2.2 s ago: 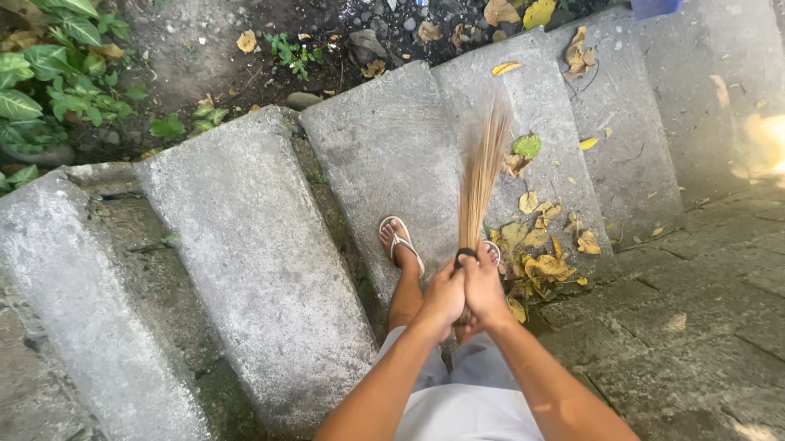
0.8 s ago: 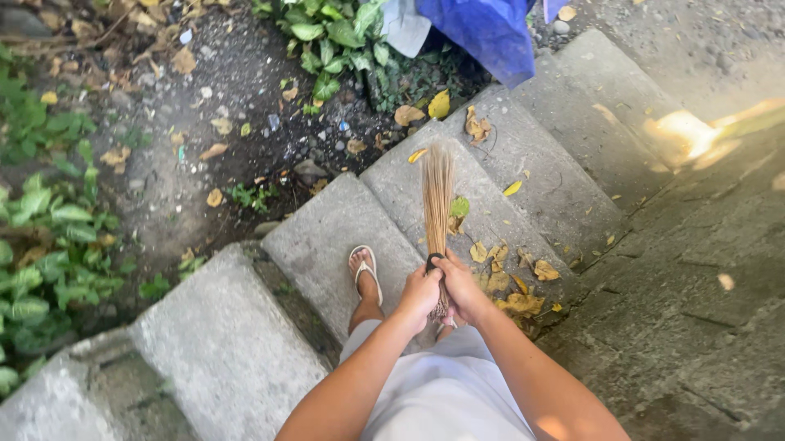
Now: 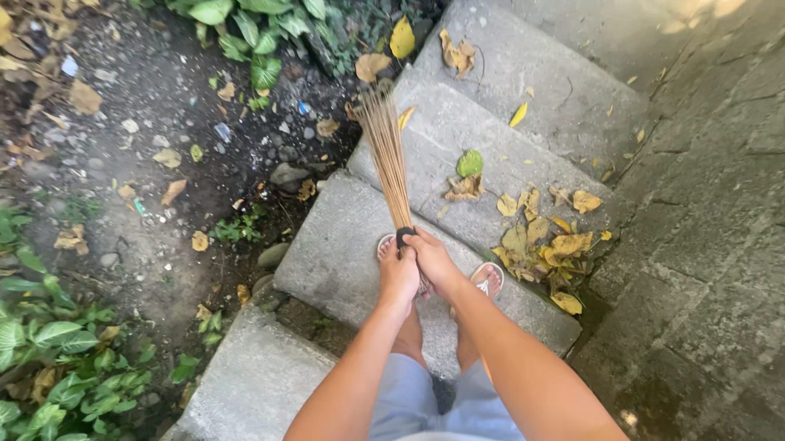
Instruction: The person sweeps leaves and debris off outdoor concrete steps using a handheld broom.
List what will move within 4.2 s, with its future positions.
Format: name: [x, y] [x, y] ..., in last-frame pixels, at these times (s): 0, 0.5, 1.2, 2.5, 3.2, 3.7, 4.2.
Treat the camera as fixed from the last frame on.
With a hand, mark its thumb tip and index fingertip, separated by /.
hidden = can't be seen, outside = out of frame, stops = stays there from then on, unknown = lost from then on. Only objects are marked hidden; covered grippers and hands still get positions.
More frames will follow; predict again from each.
stick broom with black band: [396, 196] [496, 195] [504, 198] [482, 270] [500, 280] [560, 278] [509, 278]
round green leaf: [470, 163] [470, 163] [470, 163] [465, 133] [616, 167] stops
narrow orange-yellow leaf: [405, 116] [405, 116] [528, 129] [580, 129] stops
crumpled brown leaf: [464, 189] [464, 189] [464, 189] [464, 189] [584, 166] [576, 153] [576, 153]
left hand: [409, 244]/[414, 240] [487, 240]/[486, 231] [502, 250]/[500, 242] [513, 319]/[506, 307] [528, 332]/[517, 318] [562, 337]/[550, 316] [529, 311]/[531, 306]
right hand: [409, 235]/[398, 233] [489, 235]/[481, 233] [502, 242]/[493, 235] [513, 315]/[503, 298] [528, 328]/[518, 309] [564, 330]/[560, 309] [528, 309]/[517, 296]

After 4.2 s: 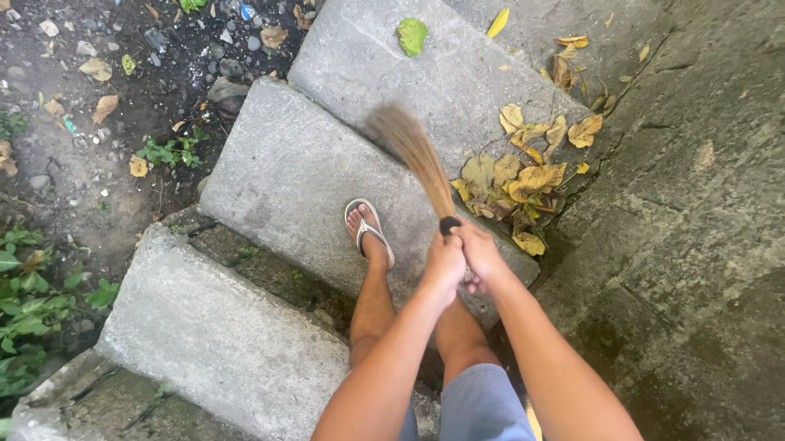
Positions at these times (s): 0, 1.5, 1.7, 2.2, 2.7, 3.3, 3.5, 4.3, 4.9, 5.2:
stick broom with black band: [438, 194] [406, 139] [479, 143] [494, 156] [502, 160] [493, 176] [416, 179] [476, 201] [504, 216] [485, 201]
pale yellow oval leaf: [512, 118] [512, 118] [512, 118] [512, 118] [512, 118] [512, 118] [512, 118] [512, 118] [512, 118] [529, 86]
left hand: [455, 232]/[460, 229] [418, 189]/[419, 186] [480, 204]/[482, 196] [512, 210]/[507, 201] [516, 230]/[501, 211] [495, 242]/[492, 228] [452, 233]/[442, 220] [494, 248]/[502, 245] [519, 261]/[524, 258] [507, 279]/[501, 257]
right hand: [455, 231]/[450, 218] [421, 188]/[416, 178] [483, 201]/[480, 188] [508, 208]/[501, 194] [518, 227]/[513, 204] [498, 239]/[499, 216] [449, 229]/[443, 211] [493, 247]/[484, 237] [517, 260]/[511, 246] [506, 272]/[506, 247]

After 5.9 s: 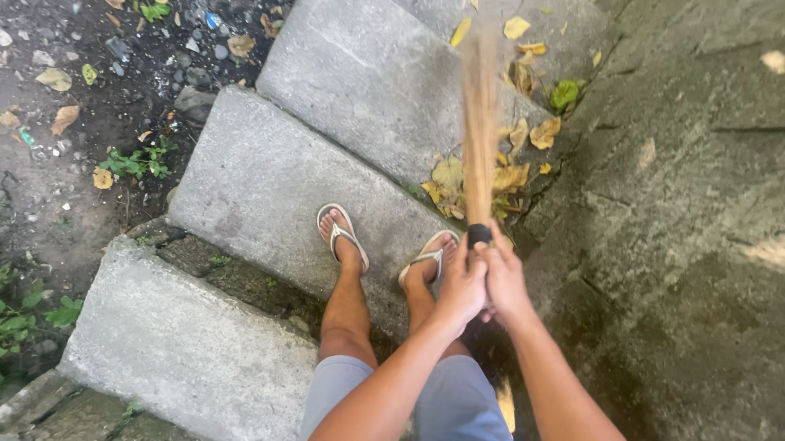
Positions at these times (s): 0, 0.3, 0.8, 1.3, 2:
stick broom with black band: [480, 172] [360, 159] [344, 152] [332, 164] [380, 174]
pale yellow oval leaf: [516, 27] [501, 21] stops
left hand: [480, 256]/[474, 233] [384, 225]/[375, 208] [358, 197]/[369, 197] [350, 199]/[366, 202] [387, 222]/[400, 217]
right hand: [483, 249]/[489, 223] [386, 220]/[388, 196] [350, 184]/[347, 178] [349, 200]/[349, 194] [392, 221]/[395, 207]

